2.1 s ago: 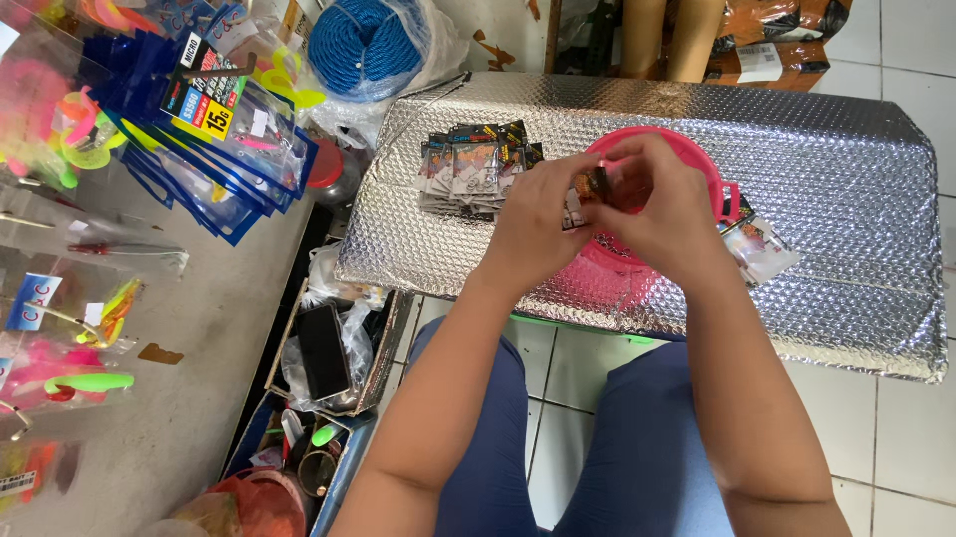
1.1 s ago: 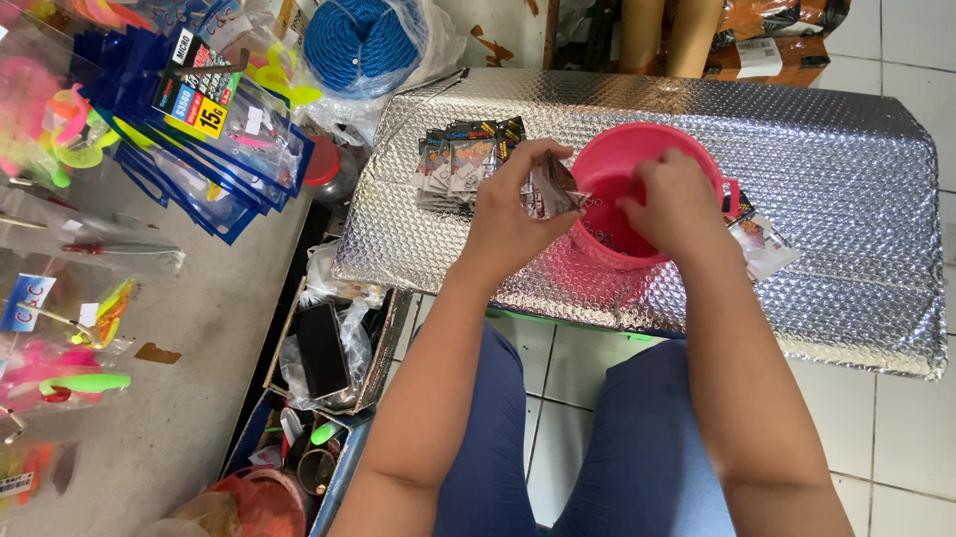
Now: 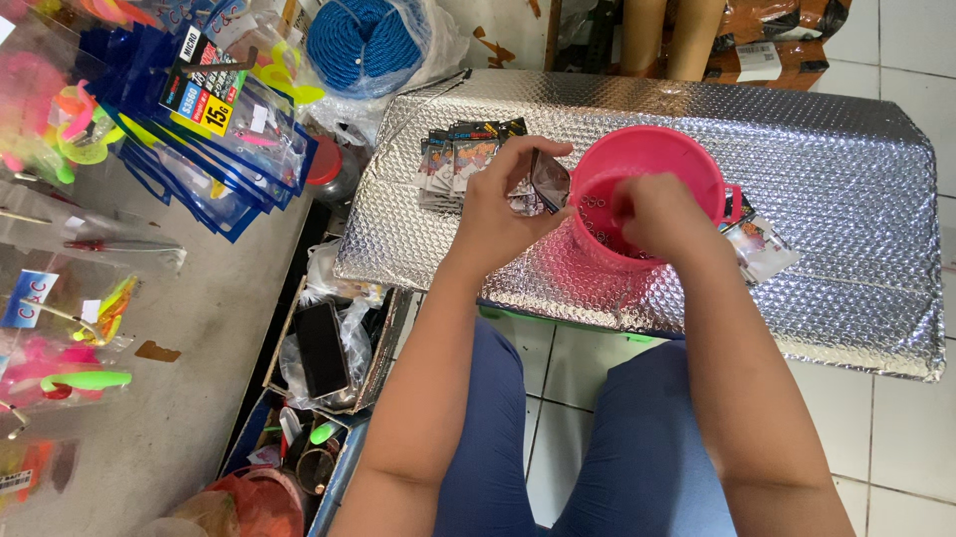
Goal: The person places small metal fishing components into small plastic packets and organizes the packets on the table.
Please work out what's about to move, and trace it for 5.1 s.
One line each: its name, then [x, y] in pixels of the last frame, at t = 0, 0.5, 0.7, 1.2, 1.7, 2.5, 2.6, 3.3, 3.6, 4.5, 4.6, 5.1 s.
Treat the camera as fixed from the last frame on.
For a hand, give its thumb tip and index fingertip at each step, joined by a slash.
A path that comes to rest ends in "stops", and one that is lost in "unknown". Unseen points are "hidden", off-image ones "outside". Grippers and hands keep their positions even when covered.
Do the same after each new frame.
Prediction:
small printed plastic packet: [542, 183] [537, 184] [532, 182] [522, 169] [519, 167] [528, 173] [530, 178] [529, 172] [527, 173] [529, 173] [529, 173] [541, 181]
left hand: [573, 212]/[561, 153] [563, 209]/[554, 153] [563, 210]/[551, 152] [559, 200]/[541, 143] [549, 192]/[527, 140] [557, 203]/[539, 147] [556, 206]/[544, 149] [557, 203]/[543, 147] [555, 200]/[538, 146] [555, 201]/[541, 147] [556, 201]/[542, 147] [561, 210]/[554, 155]
right hand: [632, 231]/[619, 219] [568, 166]/[562, 151] [563, 172]/[552, 158] [597, 171]/[594, 153] [618, 261]/[622, 235] [598, 150]/[599, 138] [578, 154]/[578, 142] [618, 151]/[604, 141] [615, 243]/[626, 235] [627, 247]/[622, 239] [625, 235]/[615, 230] [571, 168]/[568, 152]

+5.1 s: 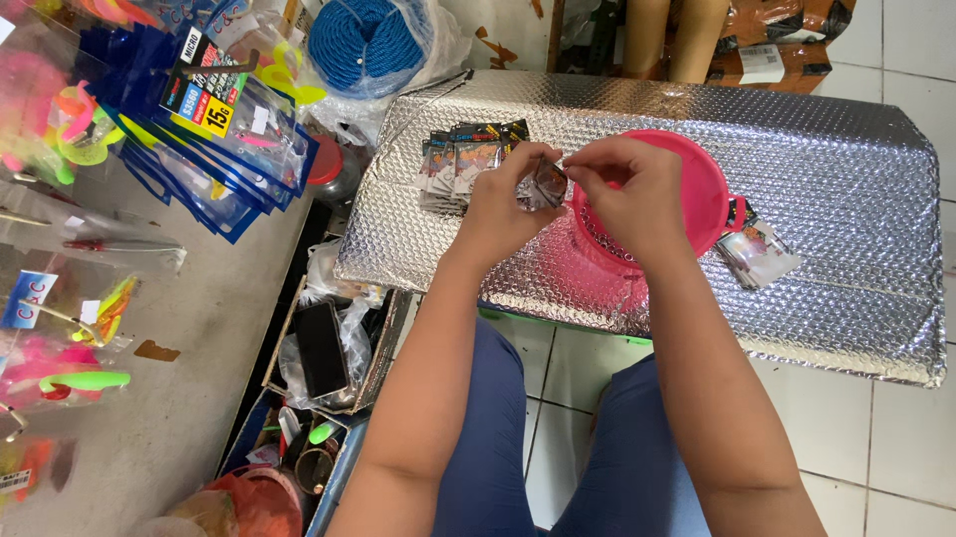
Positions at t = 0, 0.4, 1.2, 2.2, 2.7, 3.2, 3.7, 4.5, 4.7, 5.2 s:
right hand: [574, 172]/[571, 156] [599, 174]/[594, 161] [623, 262]/[629, 245] [633, 209]/[615, 200] [572, 179]/[571, 159] [618, 176]/[614, 164] [612, 263]/[619, 251] [628, 256]/[617, 253] stops

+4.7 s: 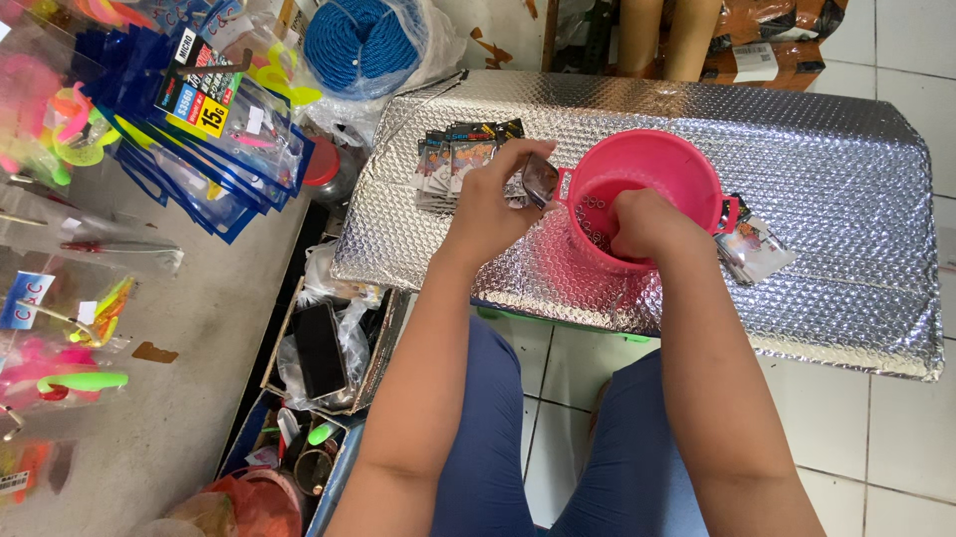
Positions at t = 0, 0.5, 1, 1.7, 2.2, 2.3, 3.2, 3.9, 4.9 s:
left hand: [563, 207]/[550, 157] [569, 203]/[557, 160] [549, 210]/[551, 165] [545, 219]/[559, 168] [544, 216]/[559, 168] [542, 212]/[558, 166] [559, 206]/[543, 154] [556, 207]/[545, 158] [541, 211]/[558, 168]
right hand: [623, 252]/[614, 252] [617, 252]/[617, 247] [616, 228]/[613, 223] [569, 187]/[560, 173] [572, 187]/[561, 173] [582, 180]/[574, 165] [617, 256]/[617, 242] [618, 241]/[617, 237] [565, 185]/[561, 166]

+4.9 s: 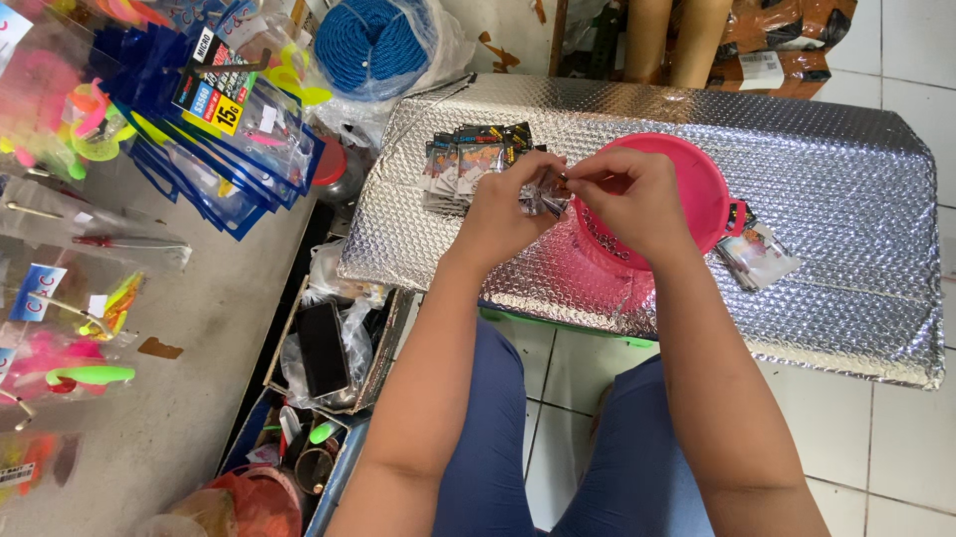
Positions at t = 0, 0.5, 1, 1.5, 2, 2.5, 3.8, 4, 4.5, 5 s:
left hand: [549, 214]/[566, 171] [559, 210]/[551, 156] [562, 211]/[547, 157] [567, 214]/[550, 162] [564, 215]/[549, 164] stops
right hand: [572, 188]/[569, 170] [598, 184]/[593, 168] [609, 261]/[622, 244] [621, 261]/[617, 252] [613, 251]/[612, 250] [591, 168]/[588, 158] [611, 262]/[636, 239] [620, 265]/[628, 245] [624, 256]/[622, 252] [608, 205]/[597, 188]

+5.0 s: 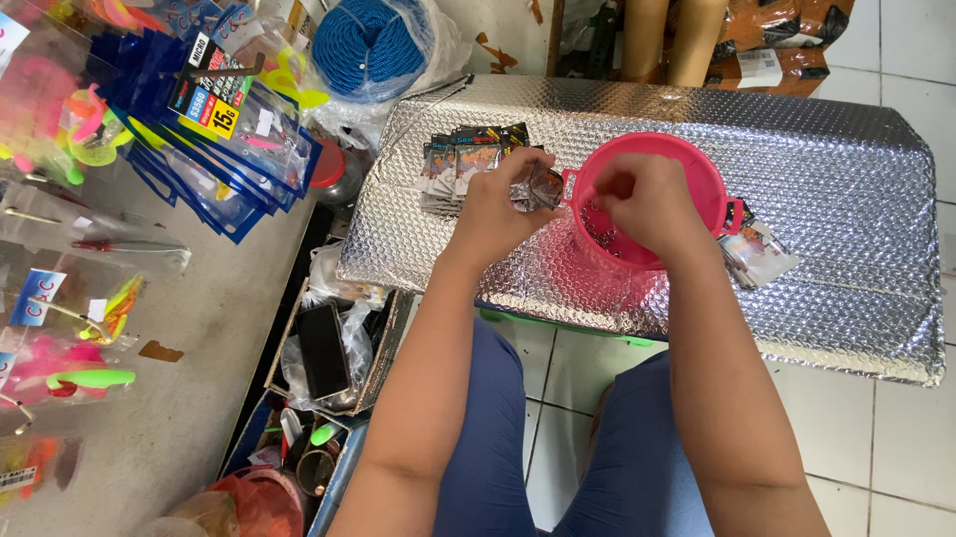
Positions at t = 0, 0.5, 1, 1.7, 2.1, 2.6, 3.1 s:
right hand: [605, 204]/[593, 187] [569, 179]/[566, 164] [572, 177]/[571, 161] [620, 247]/[608, 236] [618, 251]/[608, 238] [604, 193]/[592, 184] [574, 180]/[568, 170]

